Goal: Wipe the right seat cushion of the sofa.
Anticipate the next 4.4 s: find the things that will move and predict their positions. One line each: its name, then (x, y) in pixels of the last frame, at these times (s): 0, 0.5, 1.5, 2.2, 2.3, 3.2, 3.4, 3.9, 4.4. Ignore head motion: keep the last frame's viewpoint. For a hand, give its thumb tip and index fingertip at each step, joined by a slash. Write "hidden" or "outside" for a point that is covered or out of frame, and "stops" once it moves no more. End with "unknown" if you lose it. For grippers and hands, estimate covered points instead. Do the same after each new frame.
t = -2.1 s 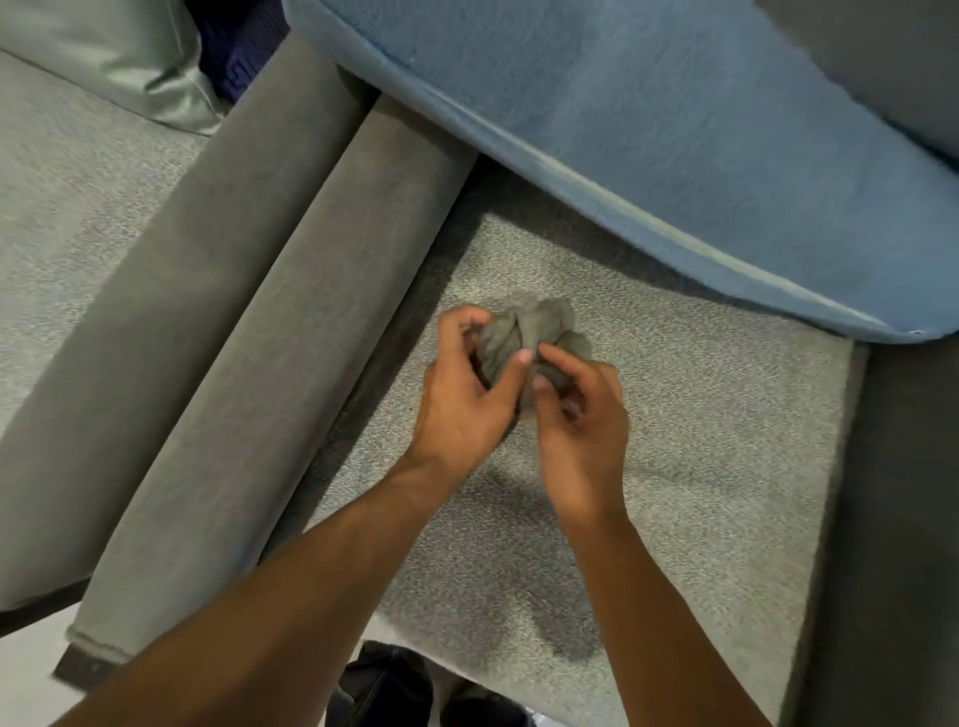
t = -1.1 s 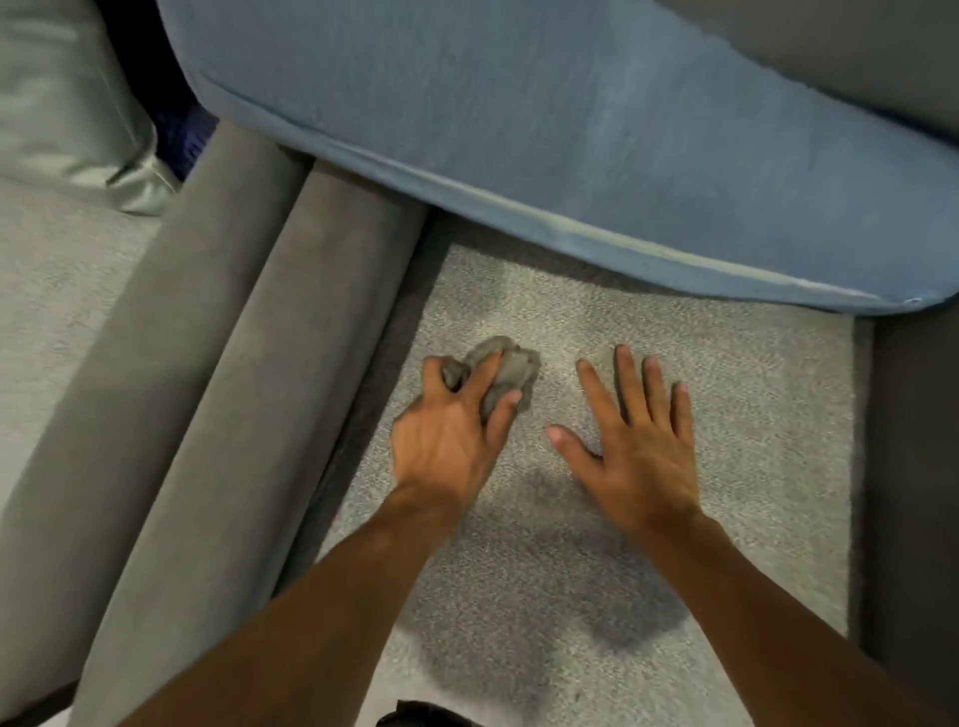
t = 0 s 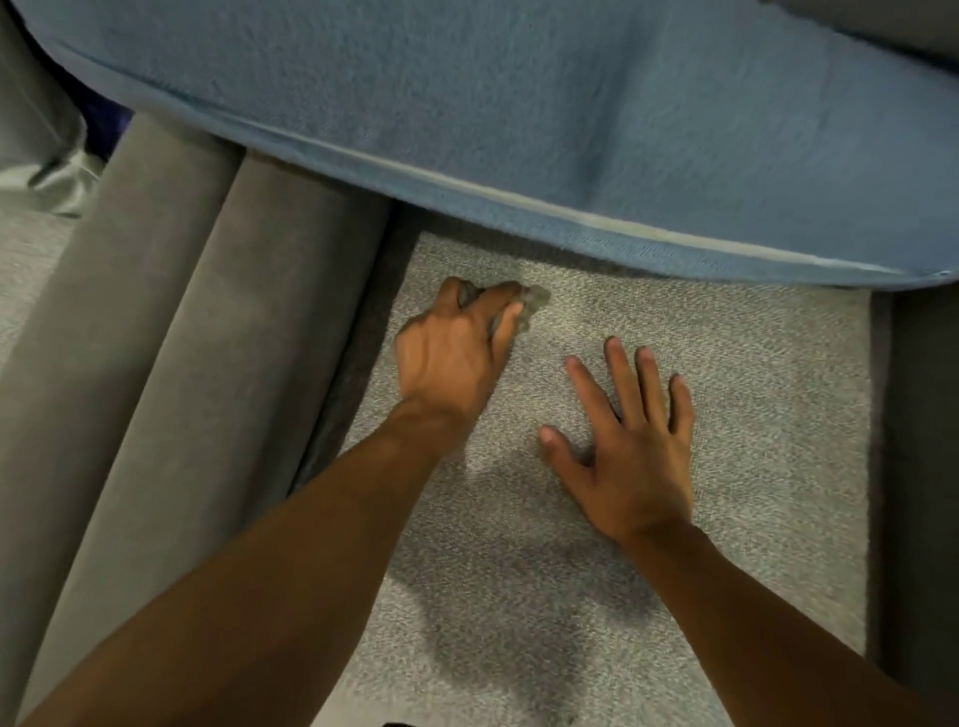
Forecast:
gray cloth: (499, 304) (449, 299) (380, 430) (362, 535) (357, 570) (546, 699) (548, 660) (576, 516) (589, 387)
left hand: (513, 302)/(510, 285) (466, 296)/(466, 275) (388, 431)/(380, 407) (378, 539)/(369, 512) (372, 578)/(362, 547) (590, 726)/(587, 682) (584, 682)/(571, 624) (590, 519)/(581, 497) (604, 383)/(600, 369)
right hand: (551, 427)/(579, 358) (551, 430)/(580, 361) (541, 441)/(582, 362) (540, 462)/(582, 383) (537, 502)/(580, 416) (596, 619)/(604, 535) (641, 628)/(658, 549) (654, 644)/(673, 566) (651, 641)/(671, 562)

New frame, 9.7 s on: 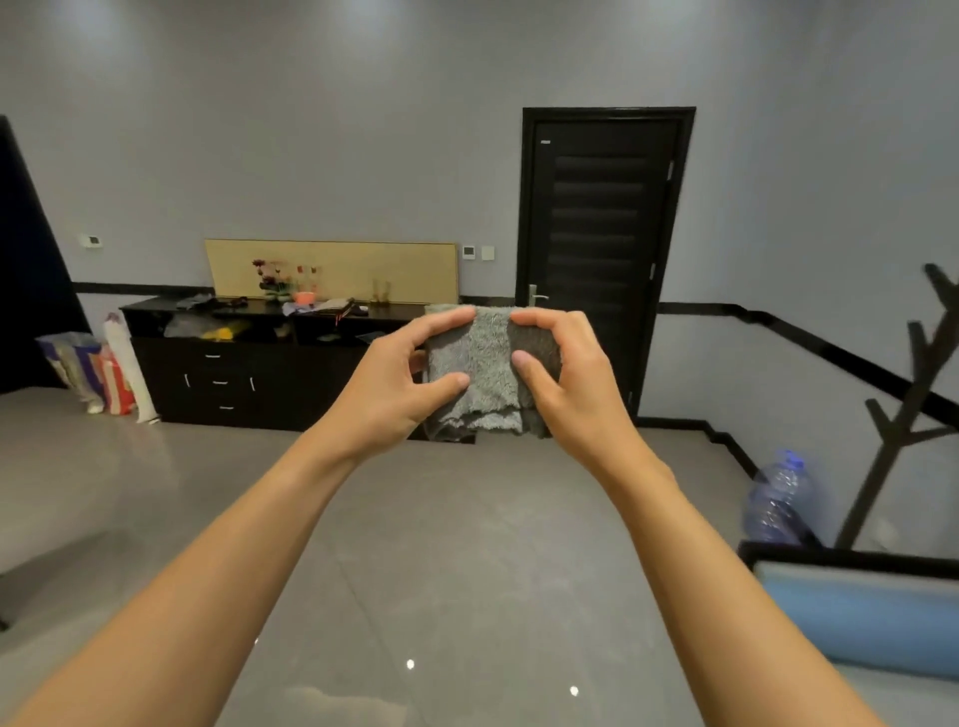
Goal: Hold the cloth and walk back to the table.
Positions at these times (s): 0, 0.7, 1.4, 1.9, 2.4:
gray cloth: (489, 372) (428, 269) (449, 255) (450, 263) (456, 297)
left hand: (466, 378)/(472, 309) (421, 269)/(422, 246) (444, 255)/(445, 244) (447, 263)/(448, 254) (453, 298)/(454, 293)
right hand: (520, 355)/(516, 315) (437, 263)/(436, 250) (454, 250)/(454, 243) (455, 259)/(455, 254) (461, 294)/(461, 291)

